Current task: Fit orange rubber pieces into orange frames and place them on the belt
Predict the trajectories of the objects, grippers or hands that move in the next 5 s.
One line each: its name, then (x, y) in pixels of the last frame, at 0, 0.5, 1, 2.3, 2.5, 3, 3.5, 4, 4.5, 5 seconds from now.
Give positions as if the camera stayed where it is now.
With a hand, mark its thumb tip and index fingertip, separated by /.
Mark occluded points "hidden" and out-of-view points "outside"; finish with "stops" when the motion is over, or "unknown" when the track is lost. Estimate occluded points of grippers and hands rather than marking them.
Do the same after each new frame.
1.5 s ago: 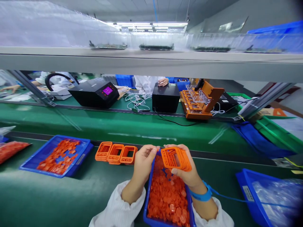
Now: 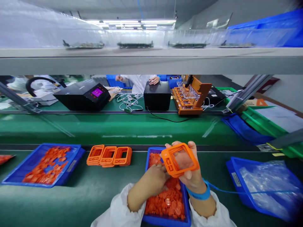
stack of orange plastic frames: (180, 160) (181, 160) (180, 160) (162, 161) (164, 161) (164, 163) (161, 165) (160, 169) (159, 171) (166, 165)
left hand: (170, 187)/(175, 177) (166, 191)/(170, 179) (165, 192)/(171, 183) (152, 154)/(146, 163) (148, 152)/(150, 160) (155, 156)/(153, 158) (158, 158)/(156, 163) (157, 162)/(151, 166) (156, 162)/(157, 162) (162, 171)/(163, 156)
right hand: (191, 179)/(187, 145) (193, 176)/(190, 148) (192, 178)/(186, 153) (162, 180)/(164, 159) (164, 179)/(168, 160) (166, 182)/(169, 162) (161, 188)/(164, 166) (160, 195)/(163, 170) (159, 195)/(162, 170) (172, 190)/(174, 165)

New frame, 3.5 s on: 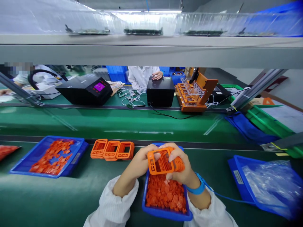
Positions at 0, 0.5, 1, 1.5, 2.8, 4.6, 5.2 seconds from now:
stack of orange plastic frames: (165, 161) (163, 165) (163, 167) (170, 162) (170, 149) (180, 160) (171, 161)
left hand: (161, 154)/(159, 159) (161, 159)/(154, 162) (159, 158)/(160, 159) (166, 167)/(167, 152) (156, 162)/(150, 141) unknown
right hand: (165, 183)/(168, 162) (165, 190)/(167, 166) (164, 190)/(167, 167) (177, 186)/(179, 161) (179, 156)/(184, 141) (188, 187)/(187, 146) (173, 190)/(174, 150)

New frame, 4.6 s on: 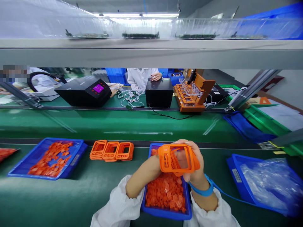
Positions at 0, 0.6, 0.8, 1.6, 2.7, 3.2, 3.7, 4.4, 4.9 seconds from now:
stack of orange plastic frames: (178, 158) (170, 160) (171, 160) (167, 159) (164, 162) (163, 168) (168, 161) (168, 156) (168, 148)
right hand: (186, 184)/(185, 145) (172, 188)/(172, 148) (171, 186)/(170, 148) (170, 184)/(166, 146) (170, 188)/(164, 147) (172, 189)/(159, 151) (180, 183)/(167, 146) (172, 178)/(170, 142) (173, 155)/(174, 134)

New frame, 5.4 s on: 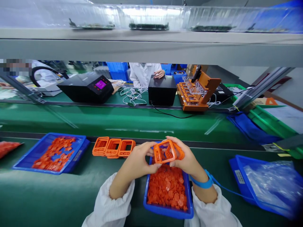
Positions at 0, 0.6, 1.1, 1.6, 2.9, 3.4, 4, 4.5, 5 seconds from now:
stack of orange plastic frames: (168, 152) (176, 155) (180, 156) (180, 159) (165, 159) (164, 163) (186, 151) (169, 152) (167, 153)
right hand: (170, 168)/(165, 138) (183, 169)/(177, 139) (190, 174)/(183, 140) (193, 179)/(183, 142) (161, 180)/(169, 149) (160, 186)/(171, 155) (200, 166)/(198, 137) (172, 171)/(170, 141) (169, 170)/(167, 140)

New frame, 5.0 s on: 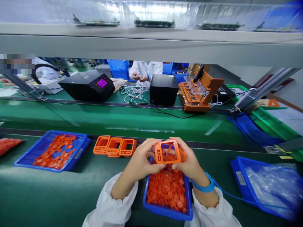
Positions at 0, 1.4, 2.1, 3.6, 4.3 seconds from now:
stack of orange plastic frames: (169, 153) (183, 156) (174, 159) (162, 152) (162, 155)
left hand: (164, 165)/(164, 143) (174, 162)/(181, 159) (171, 153)/(174, 150) (155, 140)/(157, 142) (147, 150)/(155, 143)
right hand: (171, 170)/(169, 139) (192, 179)/(184, 142) (173, 179)/(181, 148) (162, 167)/(164, 141) (166, 170)/(167, 142)

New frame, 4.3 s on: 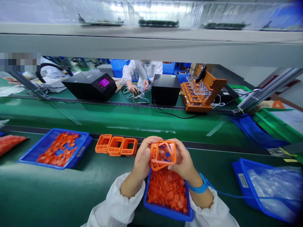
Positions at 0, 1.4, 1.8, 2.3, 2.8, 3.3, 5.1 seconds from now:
stack of orange plastic frames: (163, 154) (163, 148) (165, 149) (166, 157) (167, 158) (166, 157) (15, 199)
left hand: (149, 149)/(157, 142) (167, 157)/(161, 148) (168, 163)/(158, 142) (169, 173)/(157, 136) (168, 173)/(161, 139) (169, 175)/(160, 141) (19, 212)/(29, 197)
right hand: (167, 170)/(169, 141) (166, 157)/(169, 136) (170, 164)/(170, 135) (170, 177)/(170, 143) (171, 177)/(170, 147) (171, 178)/(172, 145) unknown

